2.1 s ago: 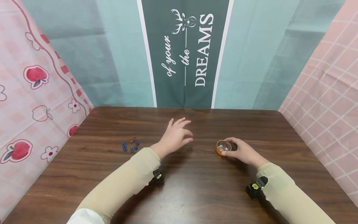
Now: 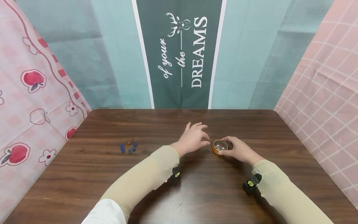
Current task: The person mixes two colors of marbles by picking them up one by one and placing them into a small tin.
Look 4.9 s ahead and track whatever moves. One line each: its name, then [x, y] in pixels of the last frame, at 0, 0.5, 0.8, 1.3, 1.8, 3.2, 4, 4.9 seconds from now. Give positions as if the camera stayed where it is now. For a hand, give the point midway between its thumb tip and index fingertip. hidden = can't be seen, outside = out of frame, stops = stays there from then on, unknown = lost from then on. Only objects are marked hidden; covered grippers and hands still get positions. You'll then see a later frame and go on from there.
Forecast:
amber glass marble: [209, 141] [214, 144] [216, 143] [218, 144] hidden hidden hidden hidden
left hand: [214, 144] [219, 146] [220, 146] [222, 146] [215, 145] [176, 143] [159, 138] [139, 136]

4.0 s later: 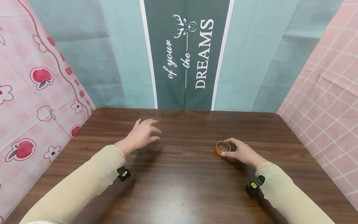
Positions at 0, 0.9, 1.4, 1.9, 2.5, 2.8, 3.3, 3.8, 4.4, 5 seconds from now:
amber glass marble: hidden hidden hidden hidden hidden [133, 141] [133, 140] [131, 137] [130, 129] [140, 129]
left hand: [163, 138] [144, 135] [133, 138] [133, 143] [134, 144] [134, 144] [133, 145] [131, 139] [131, 130] [142, 131]

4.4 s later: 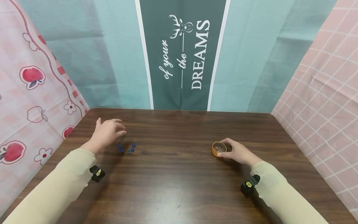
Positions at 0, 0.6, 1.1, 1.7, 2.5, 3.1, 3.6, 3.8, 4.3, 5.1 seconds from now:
amber glass marble: [125, 131] [136, 132] [144, 131] [151, 131] [159, 130] [167, 131] [170, 133] [172, 133] [178, 133] [186, 136]
left hand: [127, 132] [138, 133] [146, 134] [154, 134] [162, 133] [170, 133] [173, 134] [176, 134] [181, 135] [189, 137]

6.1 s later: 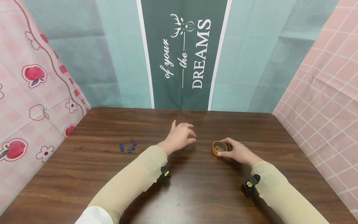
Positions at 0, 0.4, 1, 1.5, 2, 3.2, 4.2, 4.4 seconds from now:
amber glass marble: [195, 139] [200, 140] [208, 143] [215, 144] hidden hidden hidden hidden
left hand: [199, 141] [204, 143] [212, 146] [219, 146] [217, 148] [183, 145] [138, 138] [132, 138]

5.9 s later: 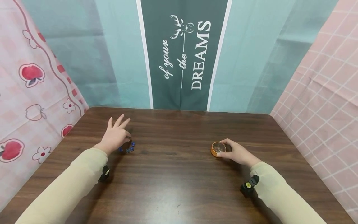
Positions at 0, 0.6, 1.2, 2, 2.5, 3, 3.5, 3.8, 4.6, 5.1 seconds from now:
amber glass marble: [131, 139] [141, 135] [154, 137] [168, 139] [175, 140] [182, 137] [189, 137] [194, 140] [211, 144] [217, 144]
left hand: [131, 141] [143, 137] [156, 139] [170, 142] [177, 142] [185, 139] [192, 141] [196, 143] [214, 145] [220, 146]

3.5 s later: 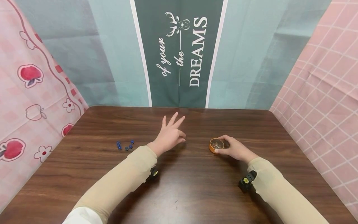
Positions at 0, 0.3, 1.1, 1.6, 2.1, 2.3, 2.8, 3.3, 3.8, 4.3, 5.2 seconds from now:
amber glass marble: [185, 138] [190, 141] [206, 144] [213, 144] hidden hidden hidden hidden hidden hidden hidden
left hand: [188, 141] [192, 143] [210, 146] [216, 147] [210, 145] [202, 146] [182, 147] [169, 146] [159, 146] [150, 145] [132, 146]

